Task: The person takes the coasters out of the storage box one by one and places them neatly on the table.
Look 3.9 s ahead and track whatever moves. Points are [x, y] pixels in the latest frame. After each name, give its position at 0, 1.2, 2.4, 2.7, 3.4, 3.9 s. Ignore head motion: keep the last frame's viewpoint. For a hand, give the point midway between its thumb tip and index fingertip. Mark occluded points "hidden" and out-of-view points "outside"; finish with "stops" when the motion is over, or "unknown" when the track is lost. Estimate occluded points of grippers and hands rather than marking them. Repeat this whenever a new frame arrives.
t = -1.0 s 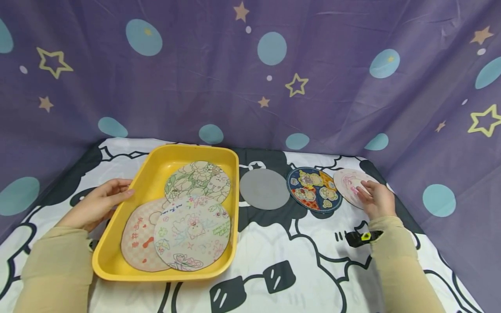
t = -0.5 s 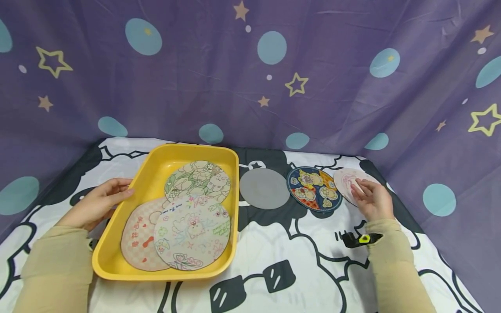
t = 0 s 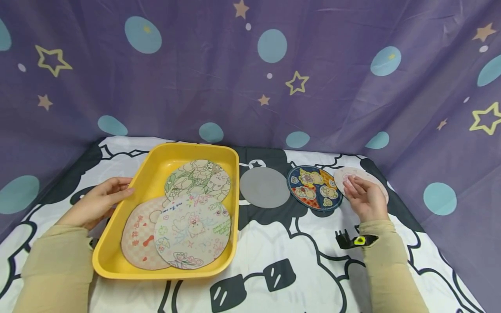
right hand: [349, 176] [328, 172] [305, 172] [300, 172] [296, 173] [290, 171]

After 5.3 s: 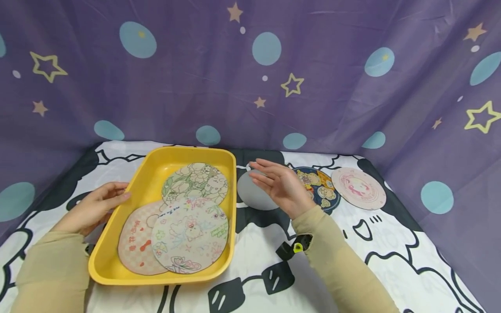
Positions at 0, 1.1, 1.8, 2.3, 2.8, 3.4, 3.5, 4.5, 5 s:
right hand: [253, 163] [218, 166] [201, 170] [196, 168] [189, 170] [178, 172] [177, 172] [178, 182] [182, 192]

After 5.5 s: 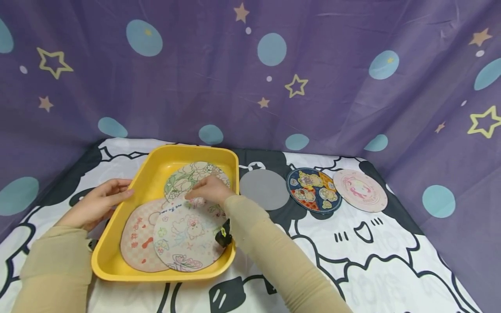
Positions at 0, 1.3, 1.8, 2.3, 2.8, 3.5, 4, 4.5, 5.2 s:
white round coaster with colorful doodles: [192, 233] [190, 232] [188, 235] [187, 235] [188, 234] [184, 225] [182, 222] [179, 203] [187, 180]
right hand: [182, 194] [182, 208] [179, 213] [179, 214] [180, 211] [182, 199] [180, 195] [184, 181] [200, 162]

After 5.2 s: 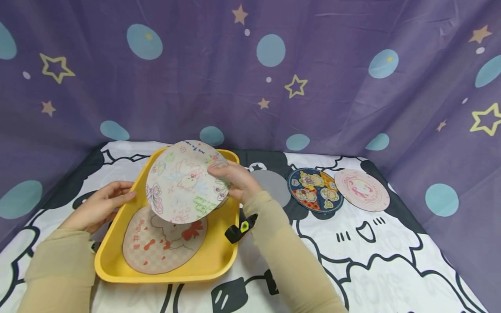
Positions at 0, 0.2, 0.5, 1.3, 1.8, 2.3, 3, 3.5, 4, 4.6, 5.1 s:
white round coaster with colorful doodles: [188, 182] [193, 180] [204, 179] [230, 191] [243, 199] [248, 202] [258, 208] [260, 212] [262, 221] [265, 223] [275, 215]
right hand: [201, 164] [207, 163] [218, 165] [243, 177] [256, 184] [262, 186] [268, 187] [270, 193] [271, 198] [273, 200] [286, 196]

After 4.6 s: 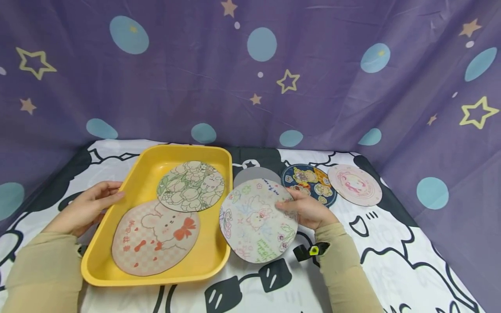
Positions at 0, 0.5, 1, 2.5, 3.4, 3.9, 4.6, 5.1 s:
white round coaster with colorful doodles: [258, 221] [269, 212] [281, 205] [270, 210] [269, 214] [267, 220] [266, 232] [265, 239]
right hand: [267, 198] [280, 192] [291, 189] [281, 196] [284, 206] [279, 211] [275, 221] [276, 226]

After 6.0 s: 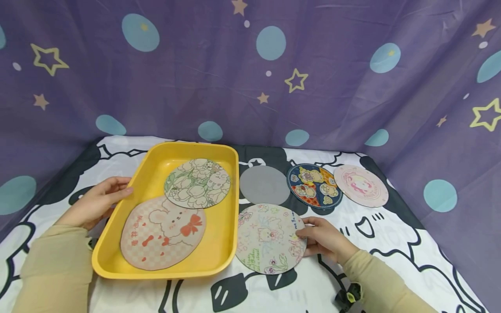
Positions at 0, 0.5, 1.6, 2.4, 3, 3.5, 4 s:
right hand: [289, 228] [295, 227] [291, 214] [275, 203] [255, 188] [236, 174] [213, 162]

